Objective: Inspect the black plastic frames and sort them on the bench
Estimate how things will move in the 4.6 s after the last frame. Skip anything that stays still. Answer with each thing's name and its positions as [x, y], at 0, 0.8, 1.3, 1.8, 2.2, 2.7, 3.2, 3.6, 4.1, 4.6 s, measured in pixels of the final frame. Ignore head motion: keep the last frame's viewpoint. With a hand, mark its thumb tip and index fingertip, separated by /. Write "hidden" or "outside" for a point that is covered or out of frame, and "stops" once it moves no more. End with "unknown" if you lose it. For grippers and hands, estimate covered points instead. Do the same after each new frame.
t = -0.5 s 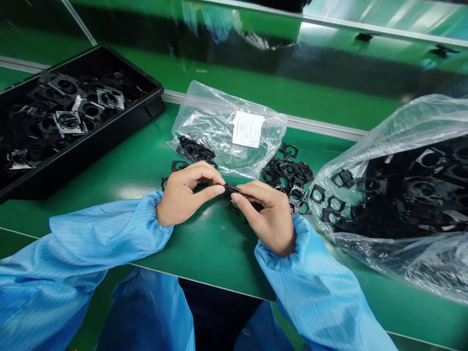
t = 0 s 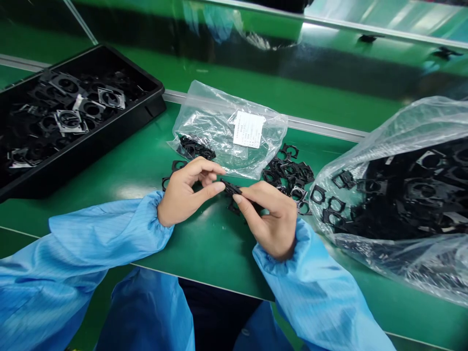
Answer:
left hand: [226, 181]/[223, 176] [231, 188]/[229, 178] [231, 186]/[225, 185] [232, 185]/[225, 183] [231, 186]/[225, 184] [231, 188]/[227, 185] [230, 187]/[226, 185] [230, 187]/[224, 186] [233, 190]/[224, 187] [234, 189]/[224, 189]
right hand: [236, 193]/[229, 194] [236, 190]/[235, 186] [235, 189]/[233, 190] [233, 190]/[234, 189] [234, 190]/[234, 190] [236, 189]/[235, 193] [238, 188]/[236, 192] [237, 190]/[237, 191] [239, 188]/[239, 188] [236, 189]/[233, 188]

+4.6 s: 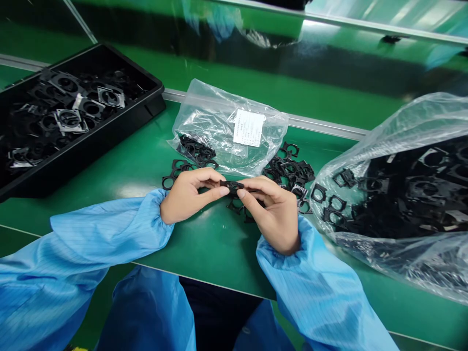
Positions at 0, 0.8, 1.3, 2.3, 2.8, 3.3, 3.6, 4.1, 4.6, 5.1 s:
left hand: [234, 188]/[224, 188] [234, 190]/[218, 199] [232, 187]/[221, 192] [235, 193]/[225, 192] [234, 190]/[225, 187] stops
right hand: [236, 188]/[233, 187] [233, 189]/[233, 191] [233, 188]/[237, 196] [235, 187]/[233, 188] [233, 188]/[234, 186] [234, 187]/[234, 185] [233, 188]/[234, 185] [226, 194]/[227, 188] [233, 189]/[227, 189] [233, 189]/[228, 189]

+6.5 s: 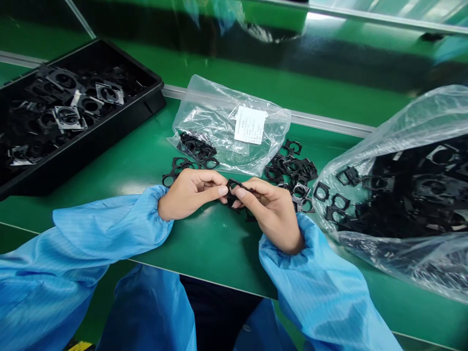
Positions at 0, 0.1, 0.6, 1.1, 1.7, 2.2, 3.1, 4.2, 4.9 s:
left hand: [237, 189]/[227, 194] [237, 189]/[227, 196] [235, 192]/[226, 189] [239, 196]/[229, 196] [237, 192]/[228, 191] [236, 187]/[227, 188] [235, 191]/[228, 189] [234, 181]/[229, 183] [232, 181]/[230, 182]
right hand: [231, 185]/[232, 198] [232, 186]/[232, 197] [232, 184]/[232, 197] [233, 187]/[233, 190] stops

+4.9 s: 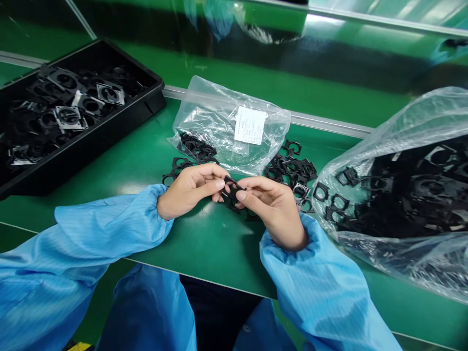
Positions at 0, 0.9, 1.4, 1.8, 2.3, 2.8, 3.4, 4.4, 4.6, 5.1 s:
black plastic frame: [231, 193] [234, 183] [23, 78] [34, 73] hidden hidden hidden hidden hidden hidden
black plastic frame: hidden hidden hidden hidden [240, 193] [237, 188] [234, 195] [234, 186] stops
thin black plastic ring frame: hidden hidden [183, 165] [183, 165] [183, 165] [186, 172] [225, 178] [232, 185] stops
left hand: [232, 181]/[230, 182] [231, 186]/[231, 173] [43, 81]/[37, 75] [35, 65]/[44, 69] [142, 145]/[147, 141] [186, 174]/[186, 177] [226, 173]/[222, 170] [228, 181]/[227, 179] stops
right hand: [232, 190]/[234, 187] [234, 188]/[235, 175] [240, 198]/[237, 190] [240, 193]/[237, 189] [240, 191]/[235, 193] [239, 186]/[234, 188] [236, 187]/[239, 193] [233, 191]/[234, 178] [233, 195]/[232, 178] [234, 196]/[234, 178]

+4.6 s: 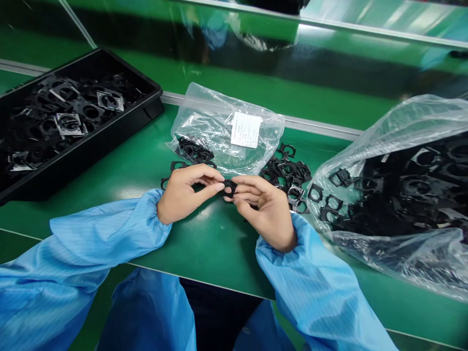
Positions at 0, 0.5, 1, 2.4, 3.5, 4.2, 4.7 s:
left hand: [226, 183]/[223, 181] [225, 181]/[222, 180] [225, 185]/[227, 179] [220, 184]/[228, 183] [225, 191]/[225, 188] [226, 192]/[223, 186] [229, 195]/[225, 193]
right hand: [230, 197]/[228, 180] [230, 198]/[230, 181] [227, 189]/[231, 185] [233, 188]/[239, 188] [234, 189]/[229, 187] [237, 187]/[229, 185] [240, 186]/[227, 186]

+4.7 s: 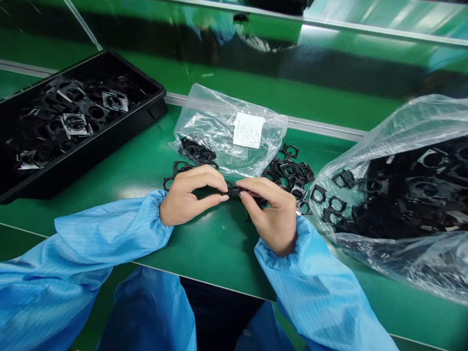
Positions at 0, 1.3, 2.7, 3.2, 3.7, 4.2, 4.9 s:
left hand: [231, 195]/[227, 193] [231, 195]/[225, 190] [229, 189]/[224, 187] [222, 184]/[225, 186] [218, 183]/[222, 186] [220, 184]/[221, 189] [228, 187]/[221, 185]
right hand: [242, 187]/[229, 186] [232, 189]/[231, 186] [234, 191]/[233, 193] [233, 192]/[229, 188] [235, 191]/[227, 192] [235, 192]/[227, 196] [237, 192]/[228, 184]

